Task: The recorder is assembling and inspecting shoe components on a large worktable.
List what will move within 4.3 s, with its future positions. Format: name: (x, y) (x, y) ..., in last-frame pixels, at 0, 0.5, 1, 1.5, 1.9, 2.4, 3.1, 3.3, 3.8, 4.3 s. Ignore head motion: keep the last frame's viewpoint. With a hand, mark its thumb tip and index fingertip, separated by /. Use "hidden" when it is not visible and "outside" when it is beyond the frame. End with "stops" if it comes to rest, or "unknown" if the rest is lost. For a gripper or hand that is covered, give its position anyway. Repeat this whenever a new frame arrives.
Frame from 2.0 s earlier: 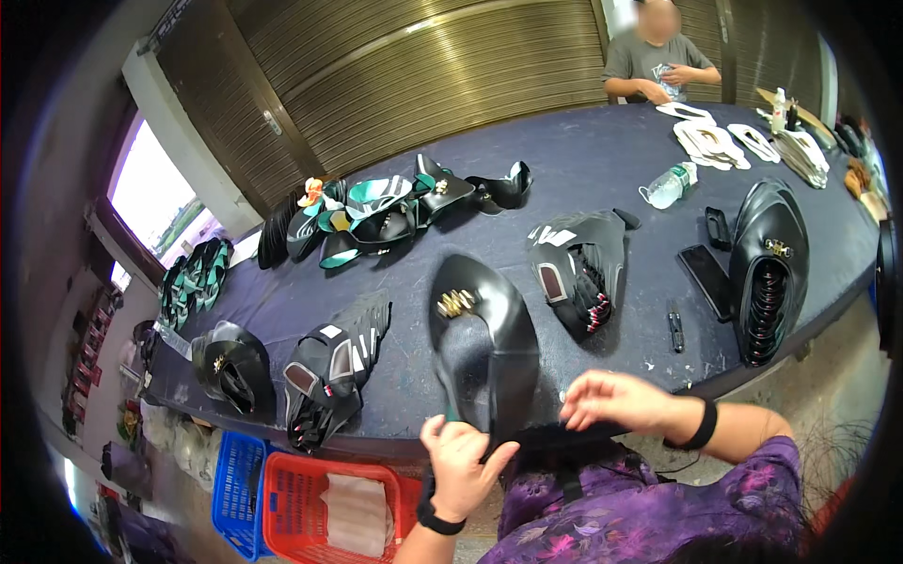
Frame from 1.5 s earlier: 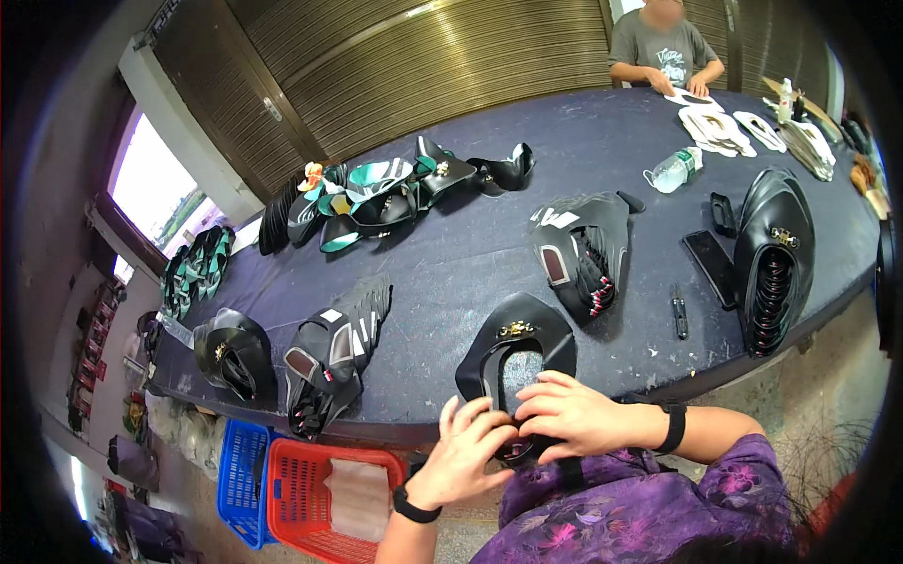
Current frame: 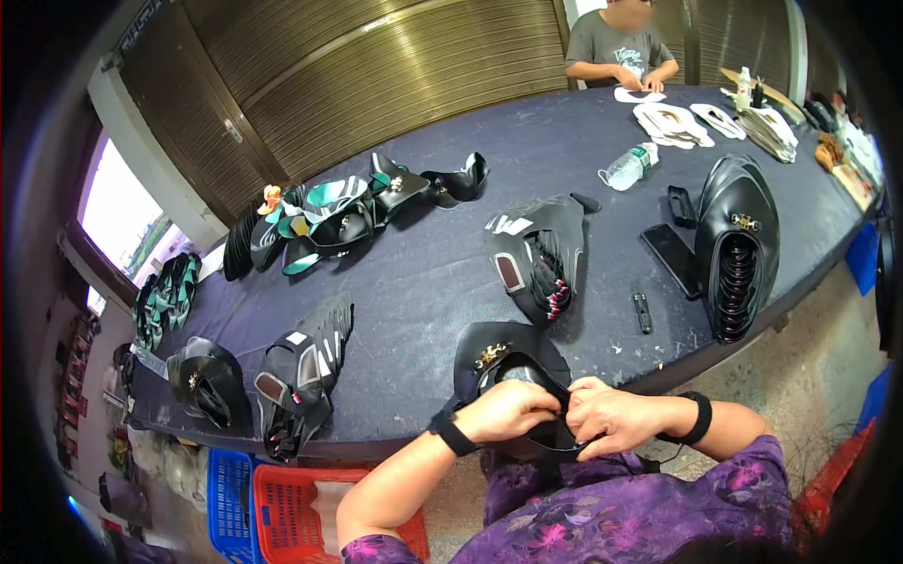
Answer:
black leather shoe upper with gold buckle: (511, 369) (528, 380) (535, 383) (535, 395) (516, 403) (502, 397) (501, 395) (496, 392) (528, 430) (509, 431)
left hand: (549, 418)/(555, 412) (539, 438)/(544, 419) (538, 428)/(541, 412) (499, 434)/(464, 408) (500, 444)/(501, 419) (489, 429)/(465, 403) (479, 412)/(466, 392) (470, 407)/(445, 384) (490, 443)/(498, 419) (481, 439)/(477, 401)
right hand: (583, 465)/(590, 447) (589, 440)/(602, 429) (605, 436)/(608, 425) (563, 447)/(546, 411) (558, 473)/(538, 435) (540, 479)/(523, 445) (538, 480)/(519, 451) (532, 483)/(514, 450) (553, 393)/(525, 355) (570, 420)/(565, 409)

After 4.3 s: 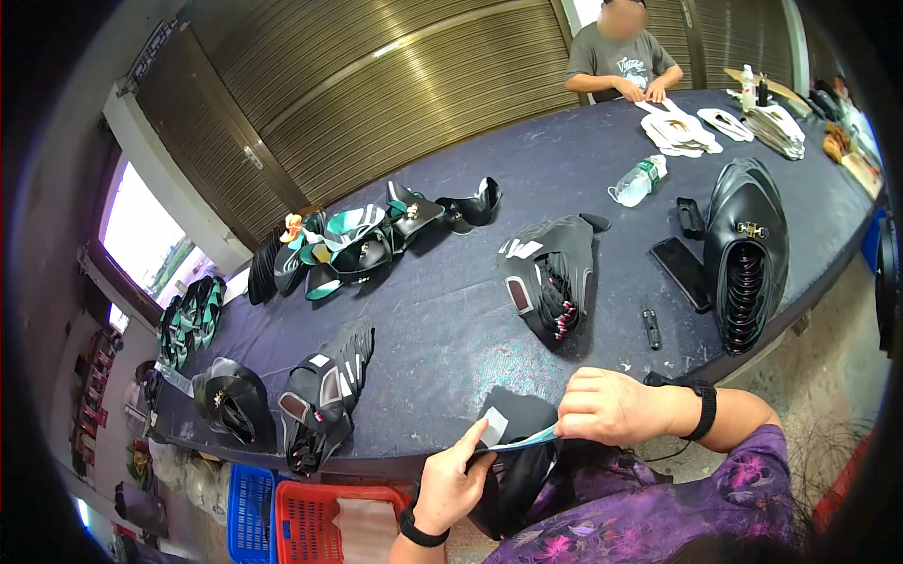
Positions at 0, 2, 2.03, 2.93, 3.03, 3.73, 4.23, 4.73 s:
black leather shoe upper with gold buckle: (516, 448) (535, 404) (535, 404) (539, 397) (544, 399) (544, 403) (539, 407) (529, 411)
left hand: (491, 456)/(487, 420) (476, 425)/(475, 397) (477, 426)/(476, 399) (481, 420)/(483, 388) (486, 420)/(490, 388) (484, 442)/(512, 405) (498, 414)/(515, 400) (481, 412)/(495, 394)
right hand: (574, 438)/(569, 427) (573, 377)/(566, 373) (575, 376)/(567, 372) (593, 384)/(555, 381) (606, 390)/(556, 399) (583, 388)/(553, 375) (559, 385)/(542, 391) (580, 412)/(545, 417)

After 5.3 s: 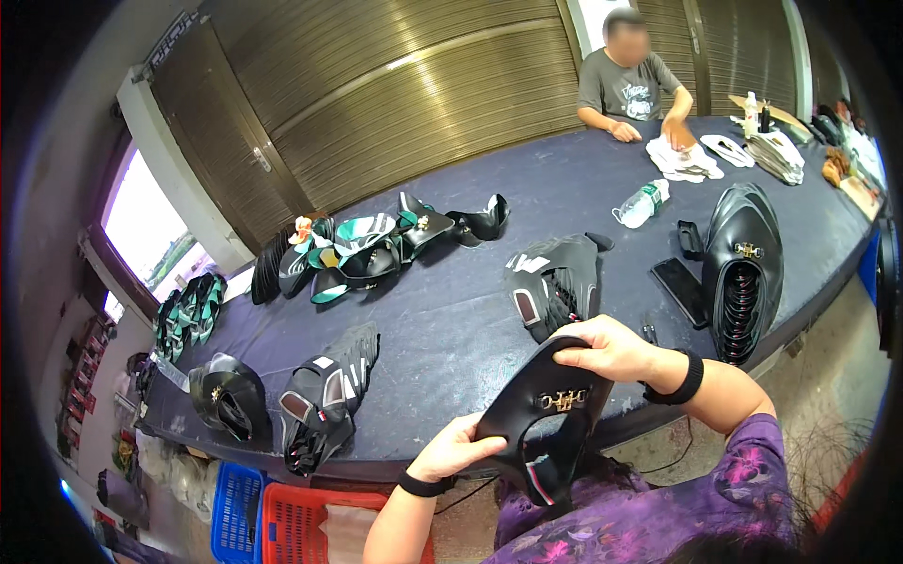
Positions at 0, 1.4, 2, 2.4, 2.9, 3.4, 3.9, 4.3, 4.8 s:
black leather shoe upper with gold buckle: (550, 412) (501, 402) (489, 415) (501, 404) (500, 400) (482, 404) (463, 386) stops
left hand: (504, 440)/(517, 423) (475, 458)/(474, 427) (446, 464)/(438, 432) (440, 454)/(441, 423) (483, 452)/(500, 420) (459, 448)/(479, 433) (496, 453)/(488, 421) stops
right hand: (557, 362)/(542, 354) (524, 465)/(496, 436) (523, 459)/(498, 438) (487, 463)/(460, 444) (564, 456)/(550, 441) (558, 417)/(543, 403) (526, 443)/(522, 431) (525, 451)/(523, 440) (484, 432)/(480, 421)

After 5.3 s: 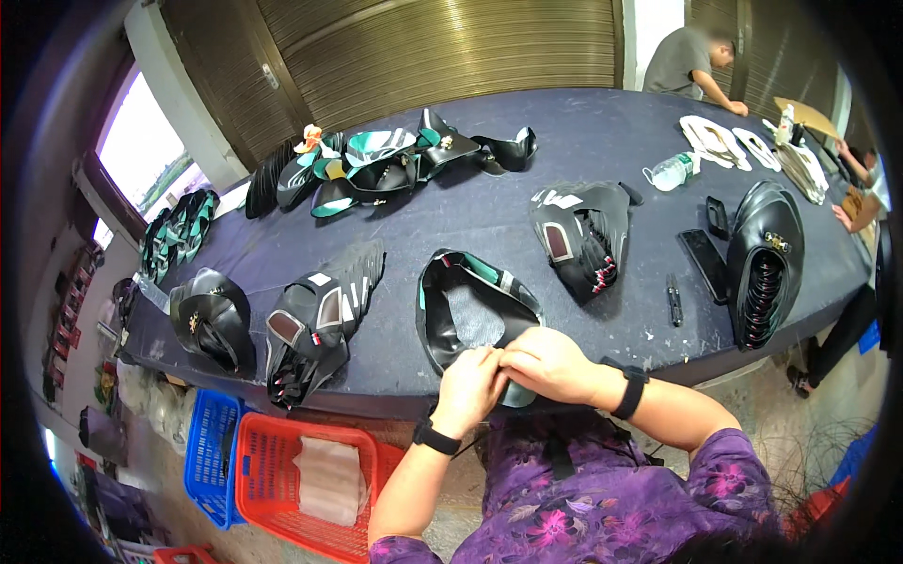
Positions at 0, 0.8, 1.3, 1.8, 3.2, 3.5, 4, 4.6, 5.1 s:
left hand: (504, 376)/(501, 353) (501, 389)/(504, 363) (494, 388)/(500, 366) (496, 396)/(515, 370) (481, 400)/(475, 365) (482, 397)/(474, 363) (457, 381)/(464, 344) (448, 394)/(462, 357) (451, 391)/(451, 336)
right hand: (512, 376)/(511, 367) (531, 380)/(528, 361) (526, 361)/(546, 362) (528, 370)/(548, 366) (500, 392)/(496, 371) (498, 373)/(494, 366) (495, 379)/(500, 372) (513, 425)/(489, 384) (488, 433)/(455, 380)

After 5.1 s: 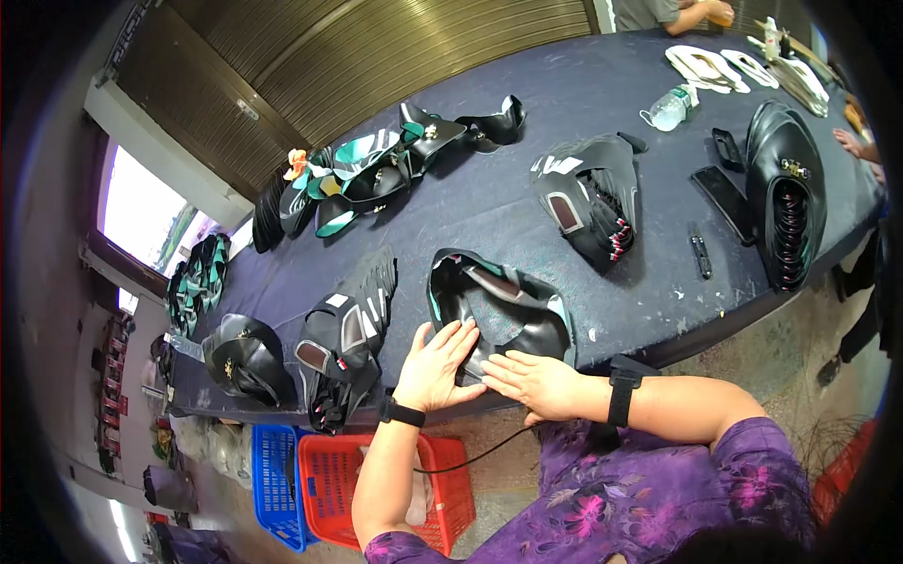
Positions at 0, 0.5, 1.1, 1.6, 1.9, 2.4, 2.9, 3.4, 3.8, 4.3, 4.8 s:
black leather shoe upper with gold buckle: (499, 316) (498, 313) (538, 324) (524, 327) (518, 330) (522, 330) (524, 331) (519, 328) (519, 330) (518, 321) (517, 315)
left hand: (485, 385)/(475, 330) (543, 386)/(550, 335) (519, 417)/(549, 393) (519, 410)/(527, 364) (537, 389)/(513, 353) (510, 391)/(516, 357) (520, 405)/(518, 362) (506, 398)/(516, 360) (503, 398)/(514, 360) (501, 398)/(517, 365) (499, 379)/(514, 352)
right hand: (529, 420)/(486, 374) (576, 427)/(546, 404) (576, 292)/(573, 283) (579, 327)/(559, 306) (566, 319)/(565, 302) (577, 329)/(556, 305) (586, 382)/(544, 350) (593, 375)/(557, 327) (582, 352)/(547, 330) (581, 361)/(543, 367) (598, 326)/(571, 300)

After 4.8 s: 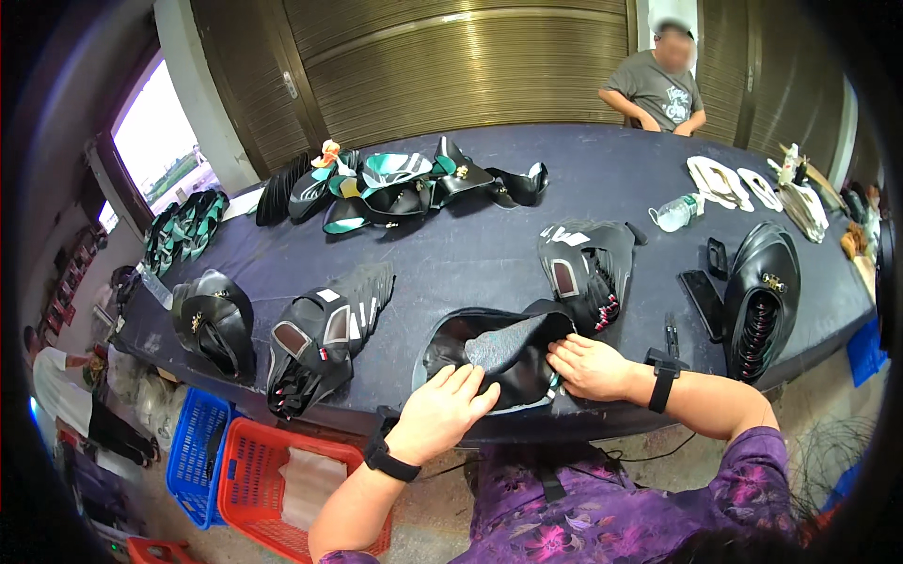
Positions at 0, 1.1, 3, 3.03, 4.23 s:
black leather shoe upper with gold buckle: (499, 355) (536, 351) (549, 381) (550, 381) (520, 383)
left hand: (472, 408)/(493, 386) (481, 318)/(494, 291) (528, 379)/(527, 339) (527, 381)/(525, 339) (449, 419)/(475, 390)
right hand: (567, 384)/(549, 355) (574, 316)/(550, 317) (572, 348)/(559, 371) (571, 348)/(559, 373) (527, 449)/(530, 435)

